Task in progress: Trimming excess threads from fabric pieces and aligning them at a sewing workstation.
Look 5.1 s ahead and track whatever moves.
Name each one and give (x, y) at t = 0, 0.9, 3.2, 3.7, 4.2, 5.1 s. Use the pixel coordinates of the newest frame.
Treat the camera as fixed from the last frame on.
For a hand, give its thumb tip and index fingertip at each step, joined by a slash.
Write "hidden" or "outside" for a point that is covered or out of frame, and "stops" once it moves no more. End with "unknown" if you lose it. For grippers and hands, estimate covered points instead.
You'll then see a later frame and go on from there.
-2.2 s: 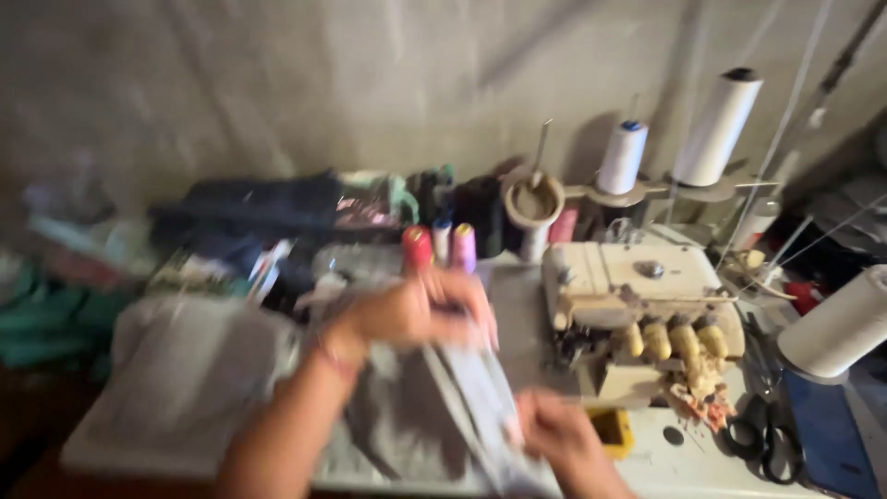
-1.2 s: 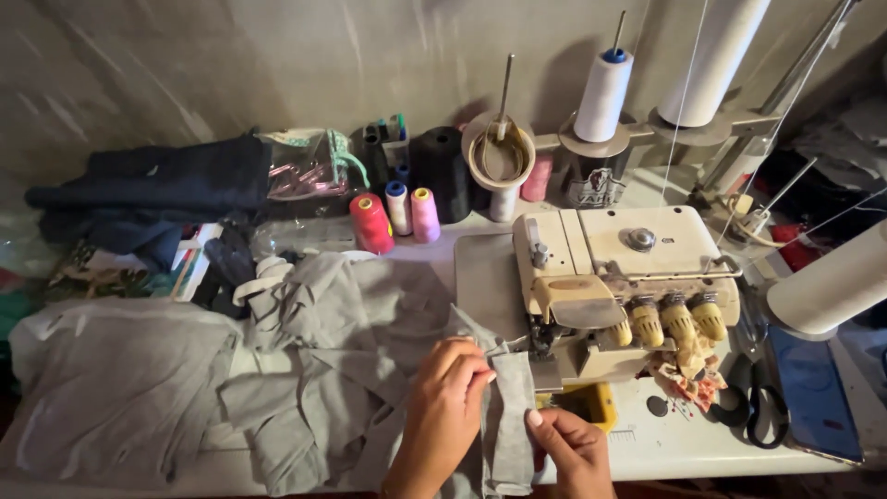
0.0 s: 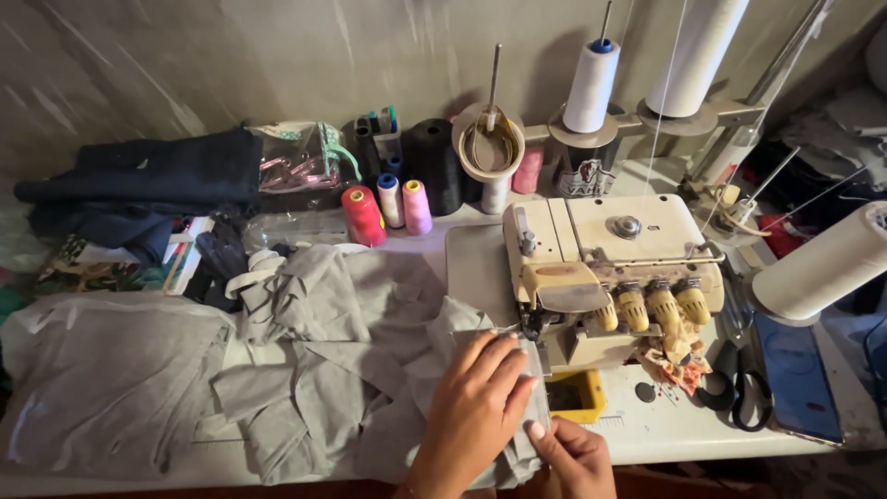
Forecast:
black-handled scissors: (737, 353) (737, 353) (563, 409) (663, 390) (738, 376) (729, 385)
gray fabric panel with placket: (423, 395) (419, 386) (387, 405) (256, 340) (349, 337) (394, 346)
left hand: (534, 376)/(525, 358) (538, 372)/(528, 345) (457, 316)/(459, 312) (194, 217)/(196, 204) (380, 262)/(383, 281) (510, 373)/(520, 364)
right hand: (530, 429)/(536, 457) (529, 433)/(542, 447) (582, 418)/(569, 465) unknown

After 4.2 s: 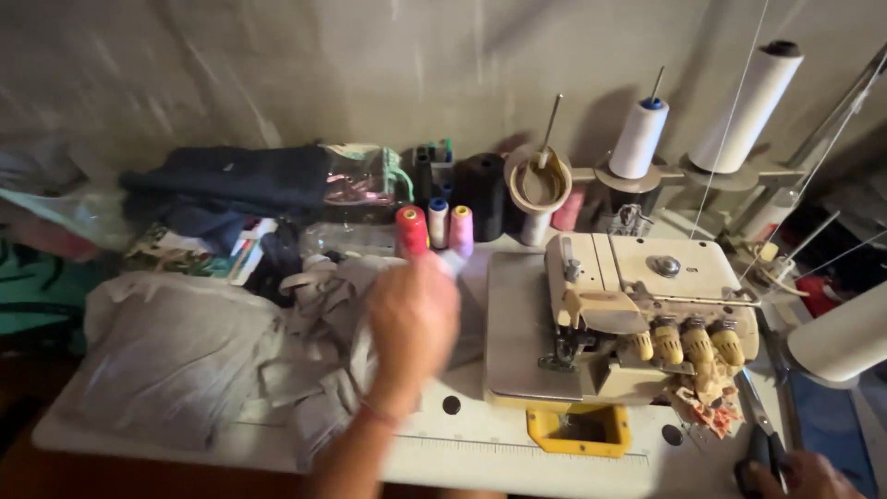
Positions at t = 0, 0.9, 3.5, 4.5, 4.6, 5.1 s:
gray fabric panel with placket: (402, 333) (432, 352) (403, 362) (395, 361) stops
left hand: (440, 268)/(440, 286) (541, 388)/(551, 381) (436, 321)/(441, 336) (381, 435)/(370, 420) (449, 406)/(416, 381) (348, 347)/(328, 344)
right hand: (753, 454)/(791, 452) (557, 410)/(560, 395) unknown

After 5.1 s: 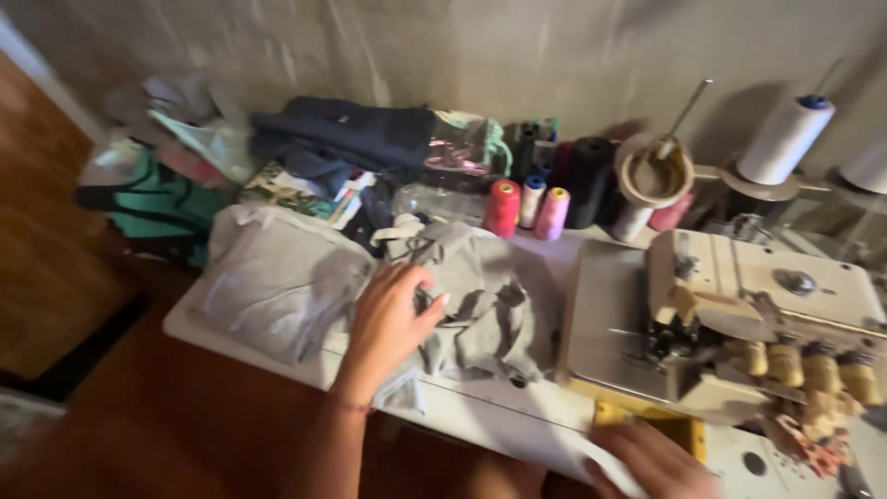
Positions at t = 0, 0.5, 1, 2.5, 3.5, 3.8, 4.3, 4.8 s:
gray fabric panel with placket: (478, 333) (459, 302) (389, 230) hidden hidden hidden hidden hidden
gray fabric panel with center seam: (464, 261) (464, 261) (464, 261) (464, 261) (425, 304) (413, 305) (399, 322) (399, 322)
small gray fabric piece: (399, 385) (360, 337) (278, 293) (218, 283) stops
left hand: (445, 303)/(428, 297) (343, 330)/(351, 320) (324, 270)/(326, 248) (414, 351)/(420, 337) (359, 310)/(357, 287) (262, 316)/(284, 286) (311, 381)/(306, 354) unknown
right hand: (590, 450)/(594, 425) (511, 244)/(504, 254) (447, 81)/(441, 120) (517, 445)/(521, 406) (491, 228)/(482, 211) (547, 249)/(543, 241) (491, 436)/(478, 429) outside/(203, 430)

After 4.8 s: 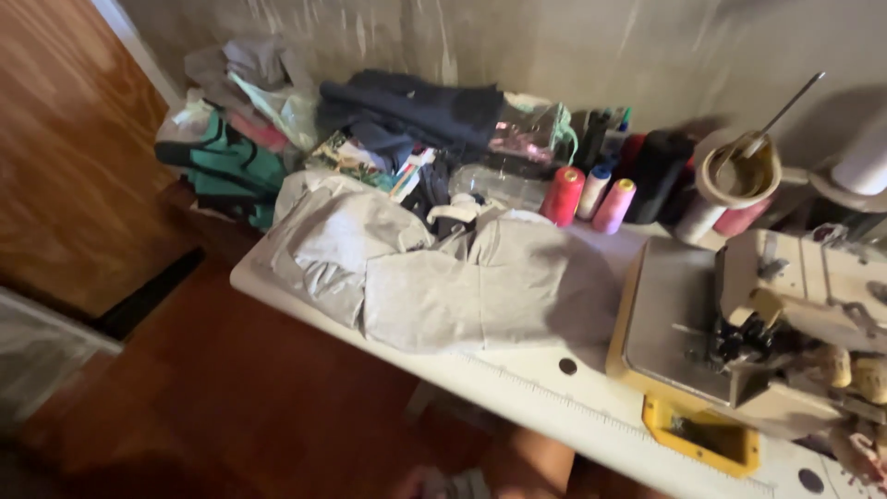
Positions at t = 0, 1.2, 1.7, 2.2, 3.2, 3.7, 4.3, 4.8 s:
gray fabric panel with placket: hidden (467, 460) (485, 449) (534, 477) (488, 348) (531, 225) (569, 122) (578, 321)
gray fabric panel with center seam: (478, 301) (478, 301) (478, 301) (478, 301) (520, 254) (515, 78) hidden hidden
right hand: (336, 497)/(341, 368) (494, 399)/(487, 382) (506, 409)/(502, 413) (666, 411)/(673, 419) (562, 275)/(571, 273) unknown

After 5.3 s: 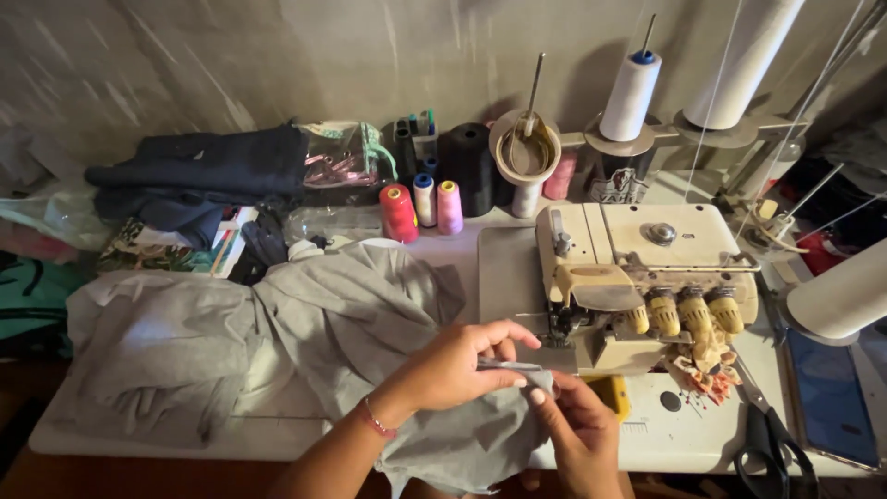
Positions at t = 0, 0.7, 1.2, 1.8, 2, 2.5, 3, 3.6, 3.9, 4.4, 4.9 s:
gray fabric panel with placket: (402, 353) (391, 349) (386, 357) (384, 354) (386, 356) (385, 356) (393, 361) (406, 357) (398, 352) (416, 350) (423, 351)
left hand: (523, 384)/(535, 352) (513, 383)/(505, 378) (493, 380)/(490, 374) (498, 377)/(500, 376) (497, 370)/(491, 373) (516, 377)/(509, 378) (521, 357)/(518, 357) (535, 340)/(519, 330) (551, 367)/(540, 352) (573, 352)/(552, 342) (543, 449)/(560, 412)
right hand: (539, 397)/(539, 379) (578, 466)/(591, 422) (501, 399)/(501, 398) (500, 408)/(513, 411) (498, 420)/(506, 419) (512, 399)/(516, 398) (516, 410)/(518, 421) (536, 416)/(534, 440) (543, 432)/(553, 455) (555, 413)/(558, 431) (543, 459)/(545, 402)

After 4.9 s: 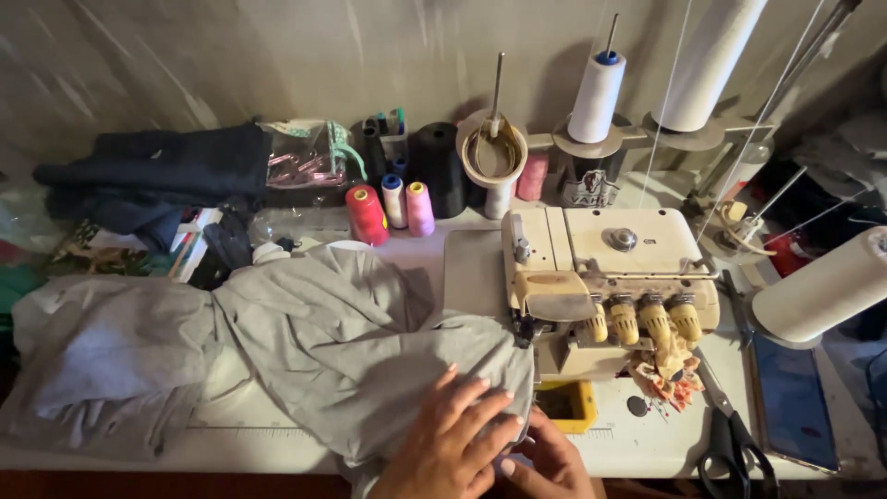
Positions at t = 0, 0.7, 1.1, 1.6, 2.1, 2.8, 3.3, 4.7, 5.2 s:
left hand: (500, 459)/(516, 421) (503, 424)/(513, 415) (530, 411)/(504, 410) (527, 428)/(528, 428) (533, 454)/(523, 436) (529, 380)/(508, 307) (517, 354)/(504, 261) outside/(388, 498) (489, 454)/(450, 450)
right hand: (504, 467)/(508, 408) (514, 437)/(511, 421) (509, 444)/(512, 437) (519, 450)/(516, 436) (531, 445)/(519, 435) (537, 394)/(532, 411) (540, 384)/(544, 422) (504, 397)/(495, 405) (501, 414)/(499, 446)

